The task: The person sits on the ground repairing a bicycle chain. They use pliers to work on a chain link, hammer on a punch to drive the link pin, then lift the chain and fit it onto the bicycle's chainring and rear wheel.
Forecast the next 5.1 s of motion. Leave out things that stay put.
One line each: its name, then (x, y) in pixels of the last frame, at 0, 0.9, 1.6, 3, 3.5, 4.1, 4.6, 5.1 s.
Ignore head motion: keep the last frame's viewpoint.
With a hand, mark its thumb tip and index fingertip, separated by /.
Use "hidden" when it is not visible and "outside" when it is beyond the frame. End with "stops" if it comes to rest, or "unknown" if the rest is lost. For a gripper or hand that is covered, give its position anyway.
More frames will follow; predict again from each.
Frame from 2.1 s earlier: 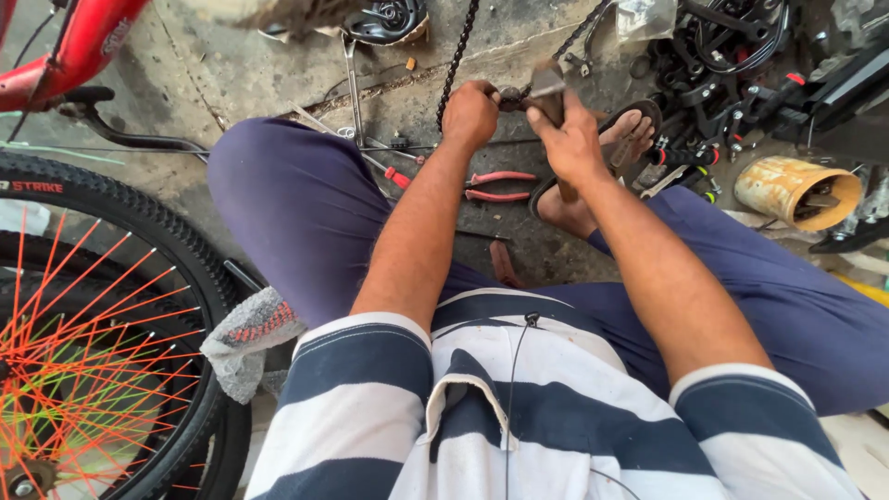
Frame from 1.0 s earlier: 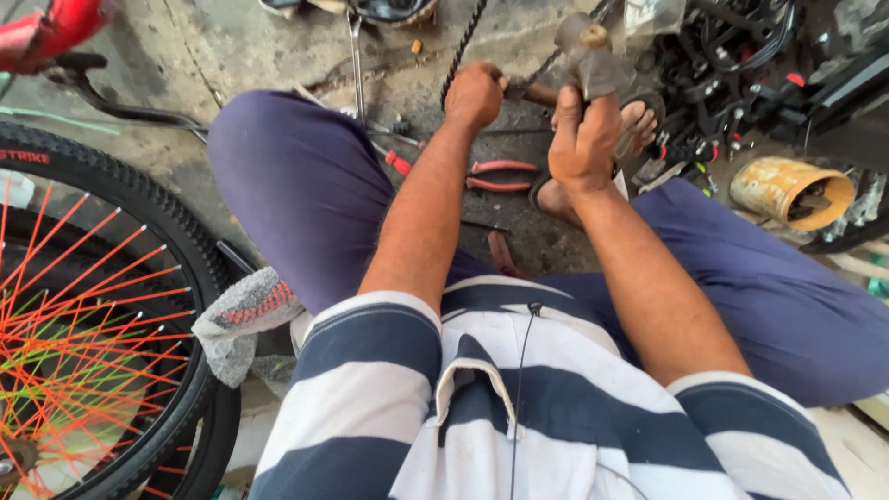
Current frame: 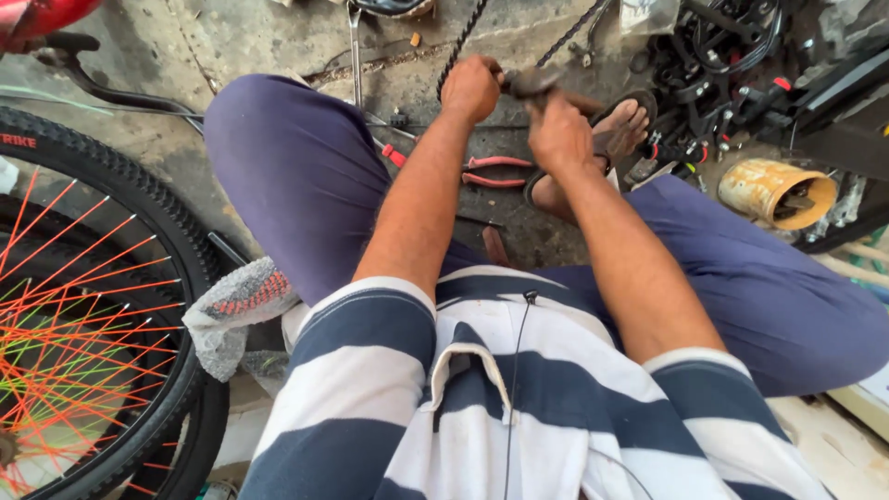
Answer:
short dark-handled hammer: (547, 108) (545, 108) (586, 80) (558, 86) (558, 83) (557, 80) (552, 102) (551, 101)
left hand: (505, 67)/(505, 64) (509, 65)/(508, 60) (509, 65)/(510, 61) (515, 75)/(530, 61) (526, 83)/(521, 71) (516, 51)/(510, 53) stops
right hand: (534, 81)/(559, 65) (529, 83)/(556, 61) (553, 66)/(562, 49) (526, 56)/(552, 22) (529, 51)/(561, 23) (525, 54)/(557, 34) (530, 89)/(543, 68) (538, 78)/(553, 63)

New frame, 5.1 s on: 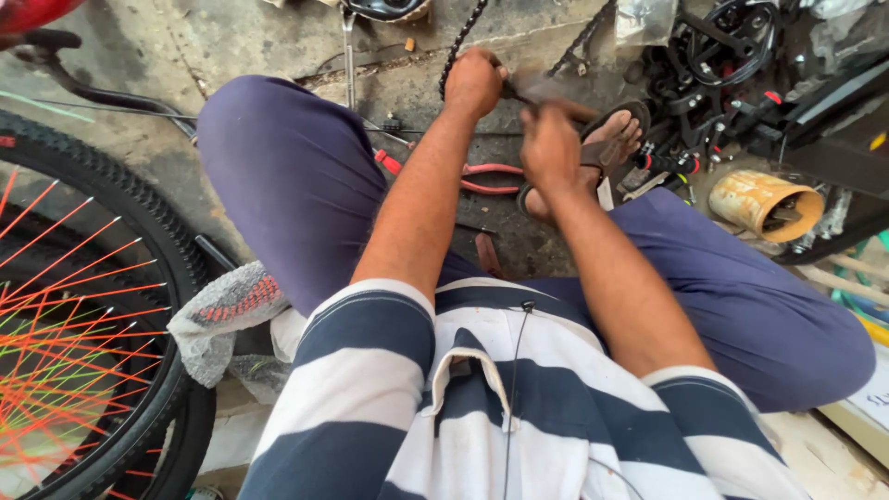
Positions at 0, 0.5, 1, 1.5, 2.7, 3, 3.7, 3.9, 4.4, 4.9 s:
short dark-handled hammer: (543, 114) (547, 107) (529, 151) (487, 181) (487, 181) (487, 181) (487, 181) (487, 181) (498, 171) (537, 128)
left hand: (516, 59)/(508, 58) (514, 63)/(506, 58) (511, 67)/(499, 65) (512, 58)/(520, 42) (515, 78)/(516, 60) (501, 69)/(500, 62) (497, 65)/(496, 64) (495, 68)/(502, 67) (497, 69)/(507, 68) (497, 68)/(509, 71)
right hand: (530, 90)/(546, 75) (526, 91)/(548, 84) (507, 136)/(526, 124) (516, 126)/(510, 96) (517, 73)/(521, 37) (509, 88)/(516, 69) (504, 85)/(512, 71) (496, 101)/(508, 87) (477, 171)/(495, 156) (519, 117)/(535, 95)

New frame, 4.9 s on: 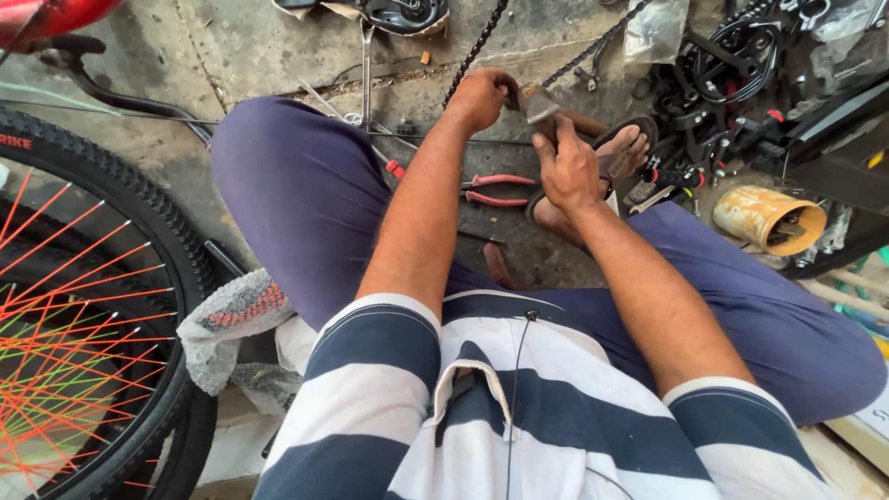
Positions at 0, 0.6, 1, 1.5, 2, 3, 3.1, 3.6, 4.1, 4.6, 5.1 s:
bicycle chain: (511, 93) (514, 94) (515, 94) (517, 93) (519, 93) (507, 88) (510, 87) (538, 102) (558, 94) (604, 91) (605, 94)
short dark-handled hammer: (554, 140) (558, 139) (559, 136) (556, 148) (514, 185) (500, 172) (499, 172) (507, 174) stops
left hand: (513, 82)/(524, 85) (513, 83)/(524, 84) (512, 82)/(524, 85) (512, 92)/(519, 84) (522, 91)/(520, 84) (520, 95)/(505, 82) (525, 94)/(506, 81) (532, 113)/(525, 98) (555, 117)/(551, 103) (611, 159)/(623, 122) (605, 167)/(630, 109)
right hand: (535, 130)/(551, 109) (536, 124)/(553, 103) (536, 123)/(553, 107) (537, 139)/(549, 124) (500, 188)/(512, 176) (502, 176)/(488, 152) (504, 178)/(489, 155) (544, 116)/(551, 83) (564, 102)/(571, 78) (587, 92)/(608, 73) (590, 92)/(610, 72)

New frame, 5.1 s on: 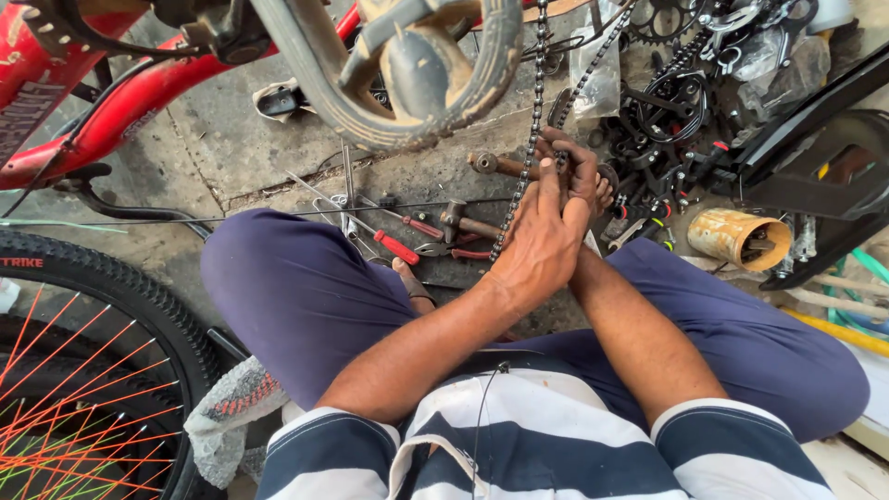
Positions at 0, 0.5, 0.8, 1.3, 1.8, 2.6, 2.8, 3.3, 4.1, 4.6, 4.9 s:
bicycle chain: (558, 160) (491, 166) stops
short dark-handled hammer: (479, 228) (479, 228) (479, 228) (479, 228) (479, 228) (479, 228) (479, 228) (485, 233) (528, 199) (531, 199) (519, 207)
left hand: (570, 223)/(581, 172) (488, 156)/(489, 152) (485, 155)/(483, 151) (476, 153)/(479, 152) (478, 151)/(479, 150) (484, 152)/(482, 153) stops
right hand: (547, 157)/(560, 140) (505, 182)/(503, 164) (495, 175)/(502, 162) (487, 165)/(500, 156) (477, 164)/(483, 148) (482, 167)/(487, 147) (482, 167)/(486, 146) (470, 244)/(475, 218) (508, 190)/(518, 185) (511, 190)/(523, 186) (501, 206)/(520, 202)

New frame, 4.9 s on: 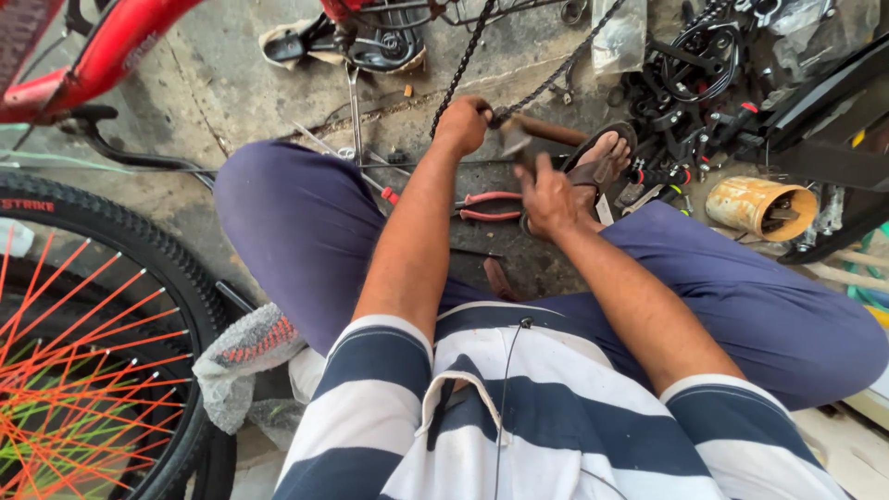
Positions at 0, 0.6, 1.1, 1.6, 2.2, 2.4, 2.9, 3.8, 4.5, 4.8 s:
short dark-handled hammer: (531, 161) (487, 194) (495, 194) stops
right hand: (511, 160)/(531, 157) (477, 201)/(487, 187) (516, 121)/(531, 107) (501, 118)/(511, 92) (511, 122)/(513, 104) (514, 117)/(510, 99) (522, 115)/(514, 91) (508, 123)/(510, 109) (495, 115)/(506, 92) (467, 182)/(491, 154)

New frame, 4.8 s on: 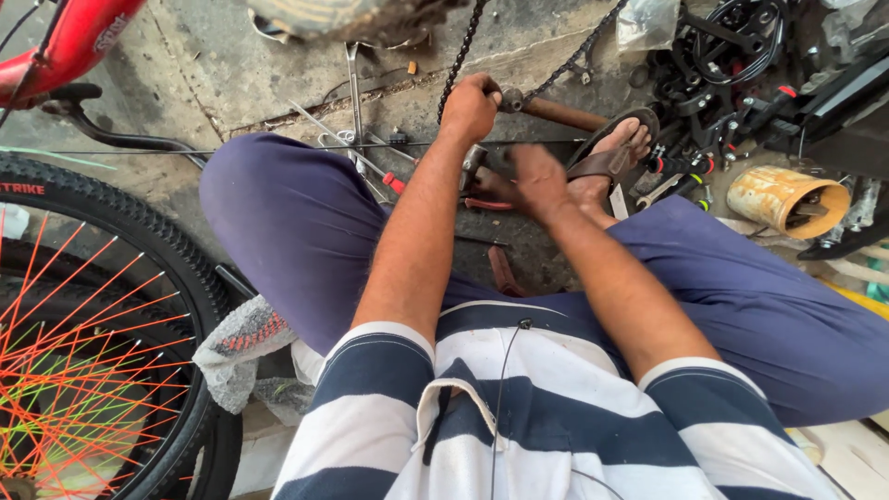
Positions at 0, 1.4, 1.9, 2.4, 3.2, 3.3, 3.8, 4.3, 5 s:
bicycle chain: (503, 97) (501, 101) (505, 100) (505, 93) (487, 88) (498, 94) (667, 116) hidden hidden
short dark-handled hammer: (500, 185) (543, 132) (558, 126) (517, 171) (474, 202) stops
ball-peen hammer with long wooden handle: (563, 114) (563, 114) (563, 114) (563, 114) (540, 153) stops
left hand: (505, 89)/(503, 87) (506, 92)/(506, 84) (505, 90)/(506, 83) (514, 89)/(512, 77) (493, 88)/(482, 81) (502, 97)/(489, 89) (564, 125)/(562, 114) (515, 119)/(540, 87) (451, 114)/(444, 114)
right hand: (473, 172)/(500, 143) (524, 116)/(546, 117) (539, 114)/(570, 110) (500, 171)/(522, 169) (509, 186)/(503, 156) (524, 142)/(536, 111) (727, 149)/(749, 128) (826, 149)/(840, 117) outside

